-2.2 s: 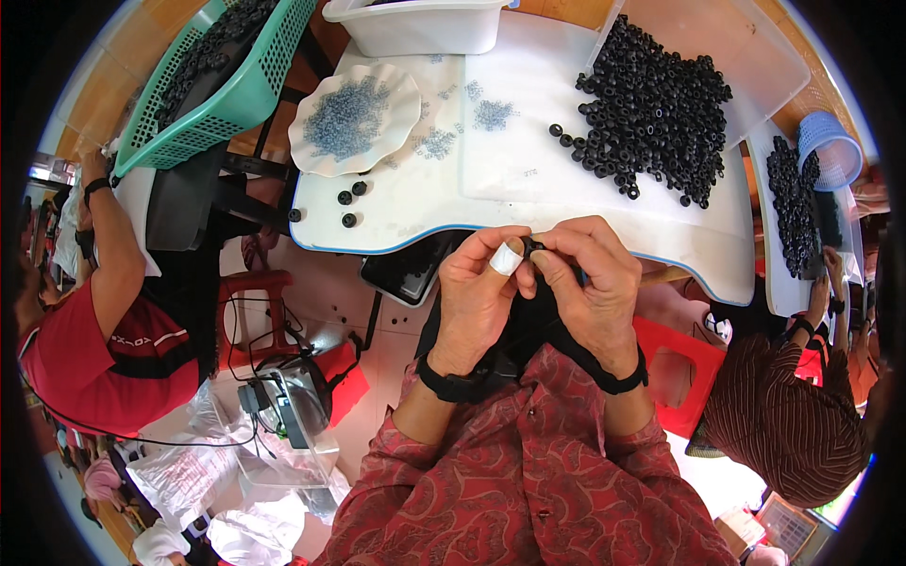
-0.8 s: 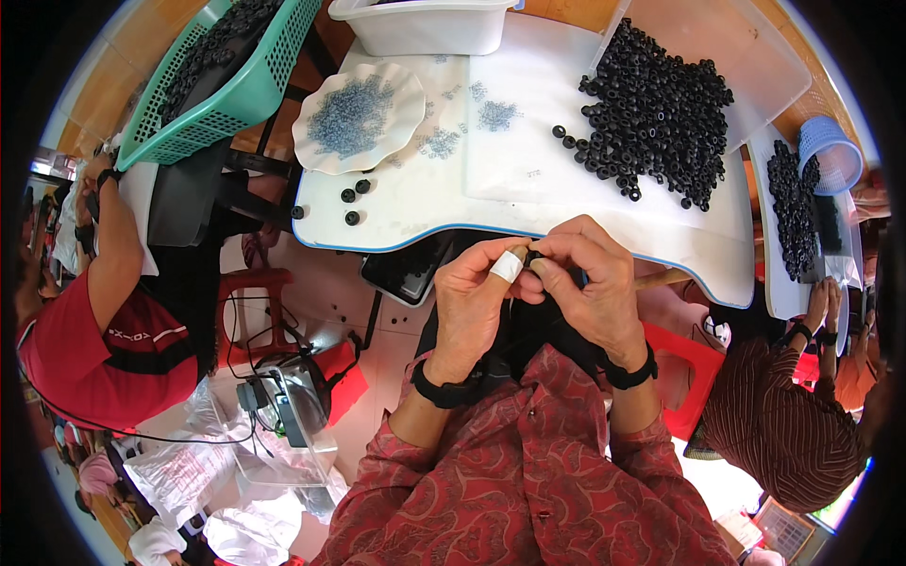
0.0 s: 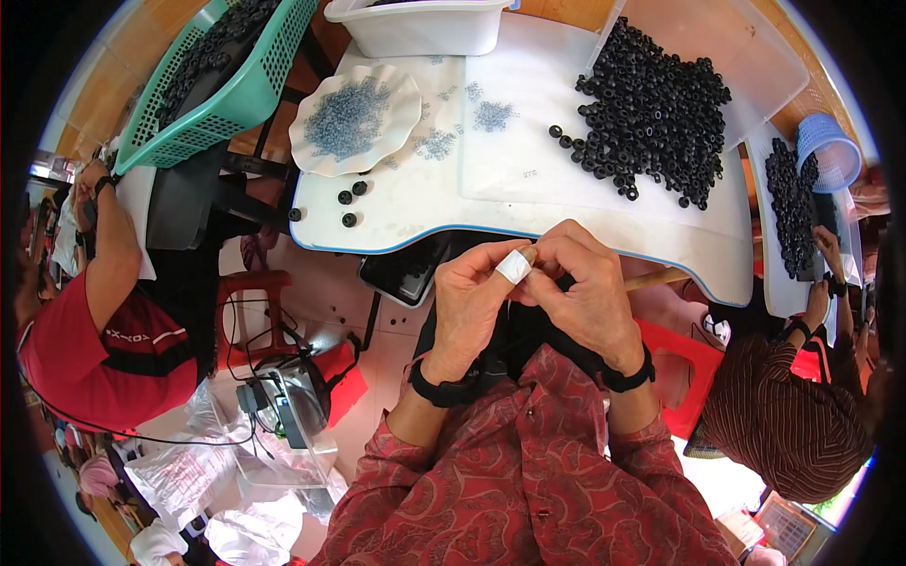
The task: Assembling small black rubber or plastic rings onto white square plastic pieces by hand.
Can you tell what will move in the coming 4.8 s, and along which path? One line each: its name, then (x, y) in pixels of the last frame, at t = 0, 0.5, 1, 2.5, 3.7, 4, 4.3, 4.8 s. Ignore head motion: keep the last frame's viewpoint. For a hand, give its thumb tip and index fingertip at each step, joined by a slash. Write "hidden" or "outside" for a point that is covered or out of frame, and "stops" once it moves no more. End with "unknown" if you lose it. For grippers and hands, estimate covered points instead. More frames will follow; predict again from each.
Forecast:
black round plastic ring: (534, 260) (532, 257) (524, 246) (525, 264) (529, 179) hidden hidden hidden
left hand: (523, 257)/(530, 243) (520, 252)/(527, 240) (503, 245)/(522, 239) (507, 258)/(531, 250) (520, 181)/(525, 164) (419, 3)/outside (477, 105)/(481, 91) (514, 214)/(518, 195)
right hand: (534, 270)/(534, 260) (529, 268)/(530, 256) (528, 267)/(528, 233) (509, 276)/(530, 223) (559, 244)/(561, 250) (564, 256)/(562, 262) (573, 261)/(574, 266) (633, 231)/(643, 215)

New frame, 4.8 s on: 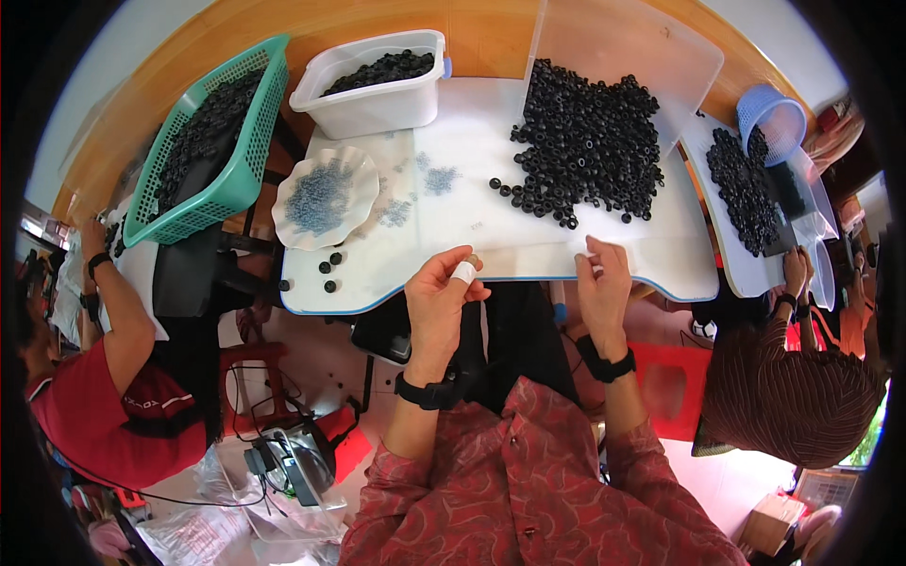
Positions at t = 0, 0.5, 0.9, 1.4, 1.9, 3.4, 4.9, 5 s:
black round plastic ring: (572, 224) (563, 228) (544, 243) (477, 289) (439, 280) (453, 286) stops
left hand: (467, 264)/(469, 247) (493, 283)/(494, 270) (496, 286)/(500, 271) (475, 282)/(486, 270) (443, 284)/(445, 266) (461, 293)/(461, 267) stops
right hand: (582, 257)/(588, 241) (566, 238)/(570, 224) (550, 245)/(553, 236) (494, 282)/(491, 277) (493, 225)/(490, 218) unknown

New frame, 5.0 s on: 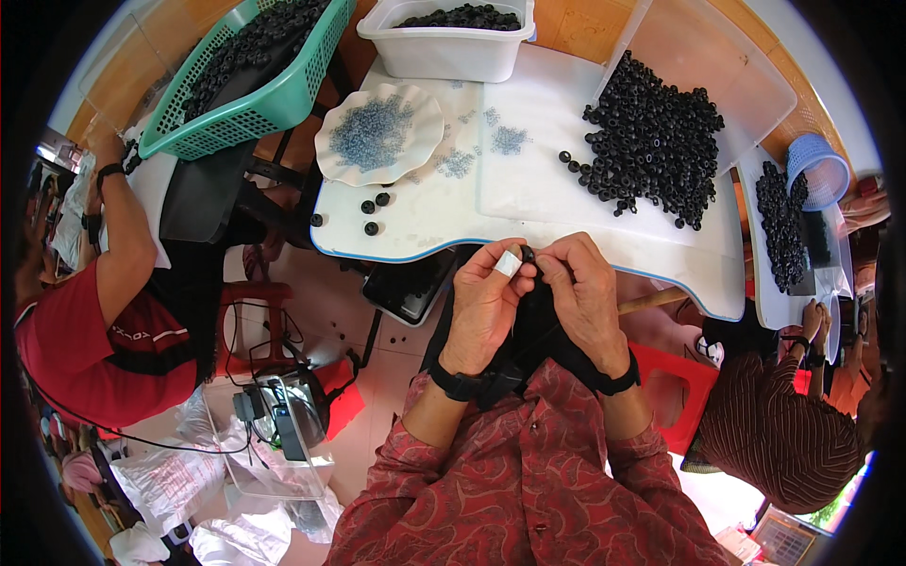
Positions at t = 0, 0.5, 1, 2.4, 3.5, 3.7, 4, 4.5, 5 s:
black round plastic ring: (525, 253) (532, 258) (544, 265) (570, 290) (550, 285) (555, 289) (555, 287) (577, 264) (570, 251)
small black plastic ring: (617, 212) (617, 212) (617, 212) (617, 212) (616, 211) (613, 218) (608, 230) (595, 257) (587, 239)
left hand: (512, 254)/(520, 240) (519, 260)/(525, 246) (530, 266)/(538, 252) (556, 287)/(571, 271) (542, 284)/(554, 270) (545, 287)/(557, 273) (547, 286)/(560, 272) (567, 261)/(578, 248) unknown
right hand: (547, 258)/(549, 258) (549, 262)/(551, 261) (562, 271)/(565, 268) (589, 292)/(586, 293) (610, 217)/(622, 216) (607, 213)/(620, 213) (609, 234)/(612, 234) (597, 264)/(596, 248) (588, 247)/(584, 233)

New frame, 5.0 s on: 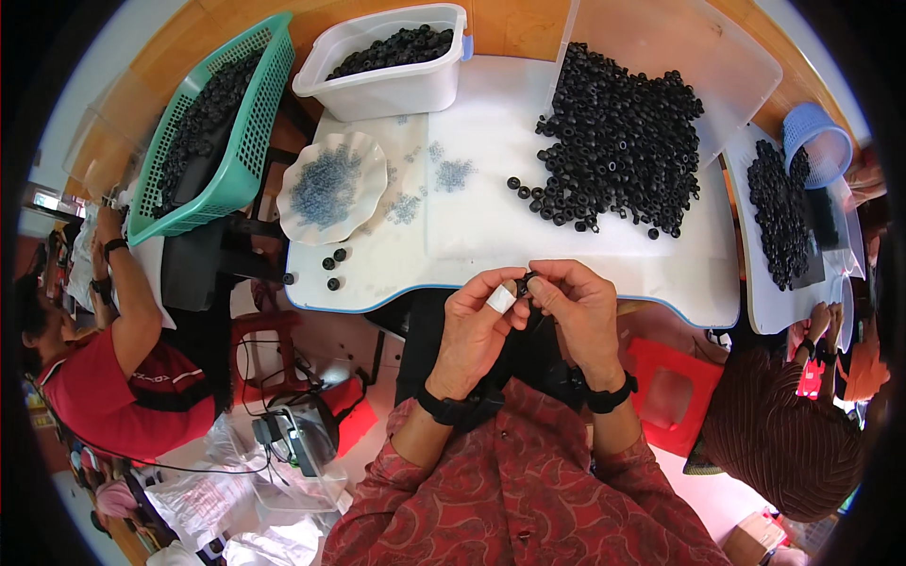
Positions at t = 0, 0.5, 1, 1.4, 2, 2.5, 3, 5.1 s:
black round plastic ring: (517, 288) (512, 275) (490, 262) (494, 262) (499, 263) (499, 267) (500, 275) (470, 281)
small black plastic ring: (529, 277) (520, 265) (501, 259) (501, 259) (506, 260) (506, 263) (505, 272) hidden
right hand: (536, 282)/(533, 266) (528, 270)/(521, 262) (509, 271)/(506, 257) (508, 270)/(505, 256) (512, 270)/(512, 256) (513, 273)/(512, 258) (513, 279)/(510, 266) (448, 286)/(474, 249)

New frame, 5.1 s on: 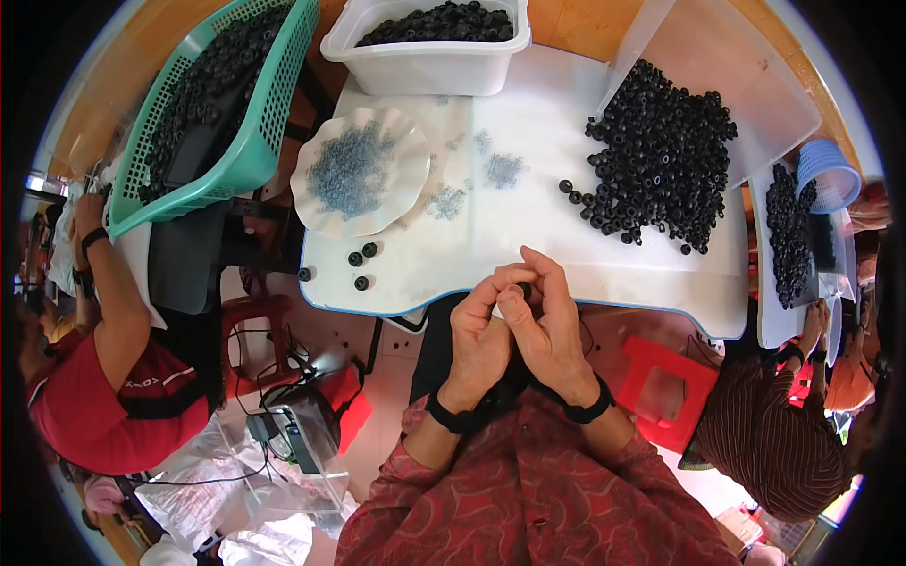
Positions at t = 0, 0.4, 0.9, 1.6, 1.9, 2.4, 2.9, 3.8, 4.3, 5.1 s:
black round plastic ring: (524, 290) (515, 292) (498, 280) (503, 280) (500, 283) (506, 296) (503, 301) (489, 284) (500, 296) (499, 268)
left hand: (522, 293)/(536, 281) (507, 293)/(522, 276) (474, 276)/(501, 257) (495, 288)/(500, 269) (497, 289)/(504, 266) (499, 302)/(511, 280) (493, 303)/(508, 284) (479, 284)/(489, 265) (491, 292)/(505, 283) (488, 272)/(494, 252)
right hand: (503, 295)/(526, 255) (496, 295)/(520, 252) (522, 281)/(509, 260) (506, 289)/(499, 260) (495, 292)/(493, 266) (478, 300)/(489, 278) (475, 308)/(496, 277) (510, 297)/(505, 273) (507, 305)/(505, 294) (513, 272)/(512, 268)

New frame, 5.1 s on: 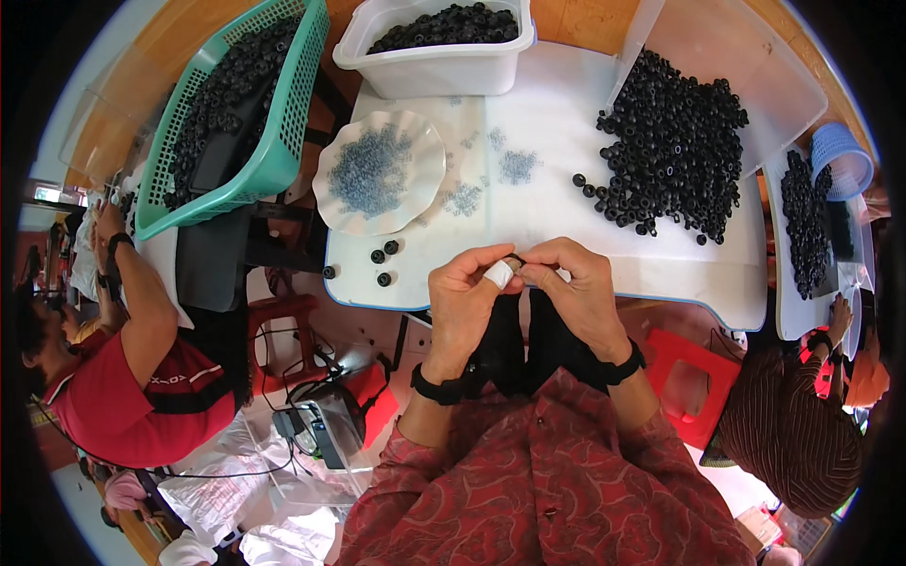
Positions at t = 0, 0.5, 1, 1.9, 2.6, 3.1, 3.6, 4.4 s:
black round plastic ring: (515, 262) (514, 237) hidden hidden hidden hidden hidden hidden
left hand: (505, 266)/(510, 247) (500, 238)/(510, 226) (501, 252)/(516, 232) unknown
right hand: (529, 265)/(528, 261) (527, 244)/(520, 227) (532, 246)/(519, 217) (473, 265)/(460, 243) (482, 271)/(473, 248) (488, 267)/(479, 254) (487, 235)/(474, 244) (457, 257)/(468, 253)

